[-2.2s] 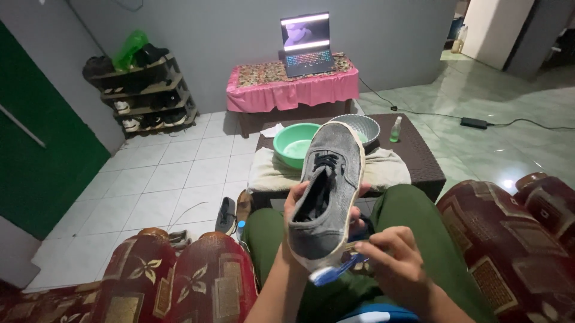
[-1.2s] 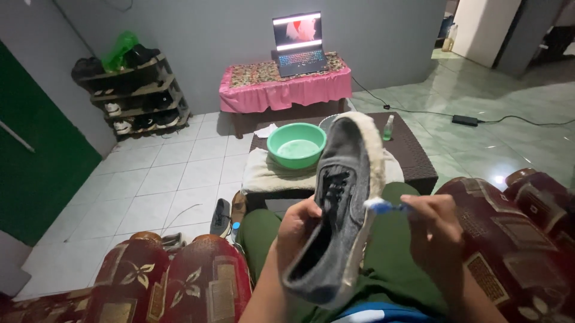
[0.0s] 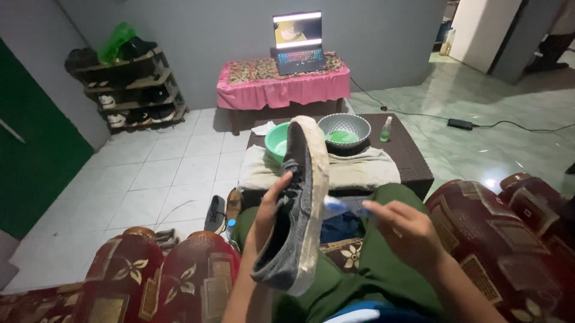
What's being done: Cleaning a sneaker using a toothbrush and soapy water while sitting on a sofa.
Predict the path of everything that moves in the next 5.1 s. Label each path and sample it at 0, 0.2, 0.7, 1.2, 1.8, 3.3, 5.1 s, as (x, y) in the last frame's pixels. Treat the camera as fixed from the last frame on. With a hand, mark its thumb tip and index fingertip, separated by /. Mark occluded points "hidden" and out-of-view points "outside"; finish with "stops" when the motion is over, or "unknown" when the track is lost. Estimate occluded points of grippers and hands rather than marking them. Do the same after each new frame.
grey canvas sneaker with white sole: (297, 205) (297, 204) (304, 208) (306, 207) (349, 211) (277, 218) hidden
blue toothbrush: (352, 209) (348, 207) (343, 232) (353, 235) (388, 218) (299, 197) (305, 205)
left hand: (295, 185)/(308, 177) (290, 183)/(308, 180) (299, 179)/(321, 184) (301, 180)/(320, 191) (342, 199)/(338, 179) (277, 224)/(272, 204) unknown
right hand: (375, 217)/(363, 205) (373, 217)/(360, 204) (366, 238)/(358, 224) (376, 244)/(366, 232) (404, 244)/(398, 224) (317, 216)/(311, 202) (328, 223)/(324, 206)

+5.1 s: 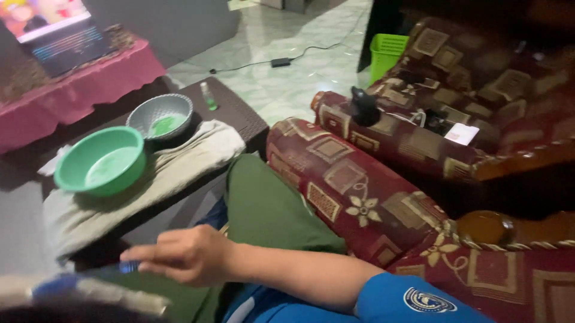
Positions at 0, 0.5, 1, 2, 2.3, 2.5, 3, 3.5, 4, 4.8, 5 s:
grey canvas sneaker with white sole: hidden hidden hidden (156, 277) (155, 285) (143, 292) (145, 289) (151, 296) (148, 292) (144, 290) (136, 296)
blue toothbrush: (94, 274) hidden hidden (182, 241) (186, 238) (203, 222) (218, 207) (203, 218) (208, 240) (210, 232) (216, 229)

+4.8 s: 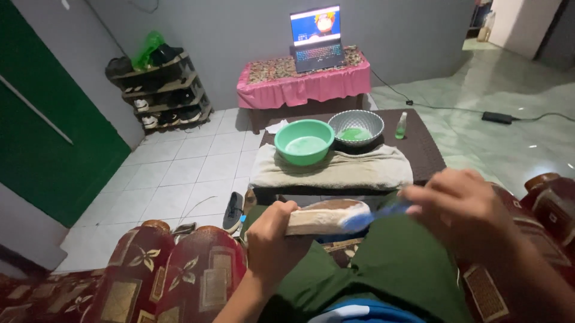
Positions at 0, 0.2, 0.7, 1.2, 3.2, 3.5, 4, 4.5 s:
grey canvas sneaker with white sole: (322, 219) (314, 220) (317, 241) (321, 259) (333, 266) (330, 263) (318, 244) (309, 229)
blue toothbrush: (379, 214) (385, 215) (389, 236) (375, 248) (409, 263) (403, 266) (411, 245) (362, 212)
left hand: (304, 219)/(298, 212) (306, 218)/(298, 209) (313, 231)/(316, 226) (328, 235)/(326, 244) (346, 244)/(346, 253) (338, 241)/(339, 250) (313, 239)/(319, 228) (298, 236)/(301, 220)
right hand: (408, 211)/(406, 199) (422, 216)/(420, 203) (423, 239)/(417, 225) (408, 246)/(400, 234) (438, 254)/(428, 242) (434, 264)/(421, 256) (437, 245)/(432, 238) (397, 224)/(399, 209)

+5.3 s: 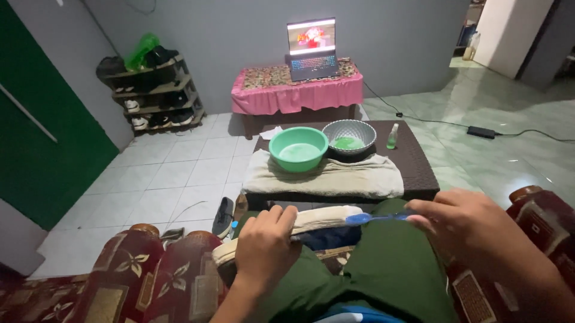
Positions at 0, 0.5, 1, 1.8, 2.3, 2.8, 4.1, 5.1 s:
grey canvas sneaker with white sole: (292, 233) (302, 234) (304, 235) (303, 232) (303, 234) (304, 239) (314, 246) (318, 256)
blue toothbrush: (382, 217) (357, 220) (381, 214) (391, 215) (397, 218) (398, 220) (391, 223) (374, 248)
left hand: (287, 241)/(290, 224) (302, 242)/(298, 223) (310, 241)/(301, 225) (306, 239)/(300, 225) (304, 243)/(299, 226) (300, 246)/(299, 229) (319, 244)/(307, 237) (320, 257)/(315, 247)
right hand: (410, 228)/(404, 216) (391, 225)/(387, 213) (406, 220)/(405, 207) (419, 221)/(407, 208) (422, 221)/(411, 211) (421, 223)/(410, 213) (417, 224)/(408, 215) (400, 243)/(391, 236)

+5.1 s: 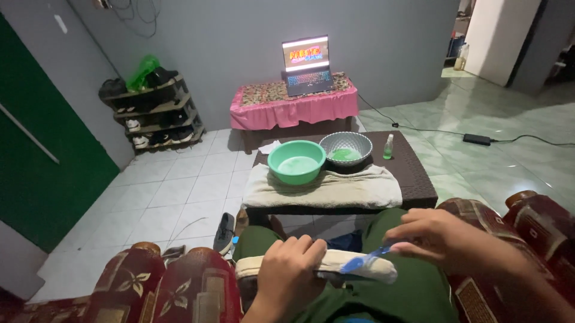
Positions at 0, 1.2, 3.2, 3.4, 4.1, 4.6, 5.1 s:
grey canvas sneaker with white sole: (316, 267) (310, 257) hidden (349, 252) (336, 251) (336, 255) (334, 259)
blue toothbrush: (371, 257) (395, 237) (398, 201) (396, 182) (373, 198) (380, 217) (371, 227)
left hand: (318, 268)/(313, 258) (307, 259)/(305, 250) unknown
right hand: (396, 251)/(387, 244) (413, 239)/(407, 235) (380, 224)/(376, 221) (403, 206)/(383, 184) (401, 208)/(398, 202) (407, 212)/(400, 206) (392, 219)/(398, 214)

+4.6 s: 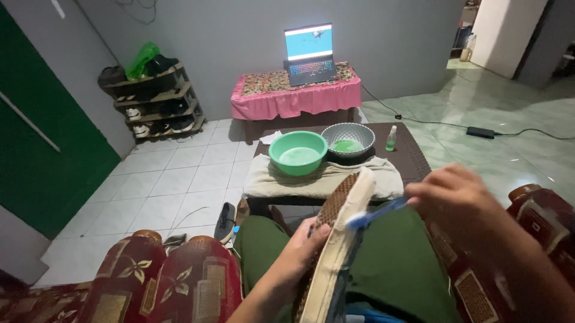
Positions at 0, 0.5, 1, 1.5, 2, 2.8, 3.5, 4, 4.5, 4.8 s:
grey canvas sneaker with white sole: (336, 249) (334, 253) (329, 250) (330, 250) (329, 250) (324, 250) (330, 249) (328, 249) (333, 253) (338, 260)
blue toothbrush: (382, 211) (372, 221) (361, 239) (334, 288) (348, 246) (338, 251) (363, 204) (345, 225) (349, 226) (373, 186)
left hand: (324, 225)/(332, 220) (328, 226)/(333, 226) (327, 228)/(328, 221) (326, 228)/(326, 220) (323, 223)/(326, 220) (316, 217)/(322, 220) (322, 220)/(326, 218) (317, 215)/(328, 222) (325, 221)/(332, 225) (329, 225)/(337, 230)
right hand: (409, 207)/(403, 200) (394, 213)/(400, 208) (384, 229)/(392, 221) (354, 266)/(370, 252) (377, 228)/(388, 226) (361, 242)/(377, 233) (381, 203)/(389, 200) (367, 220)/(376, 216) (371, 218)/(378, 215) (396, 187)/(396, 191)

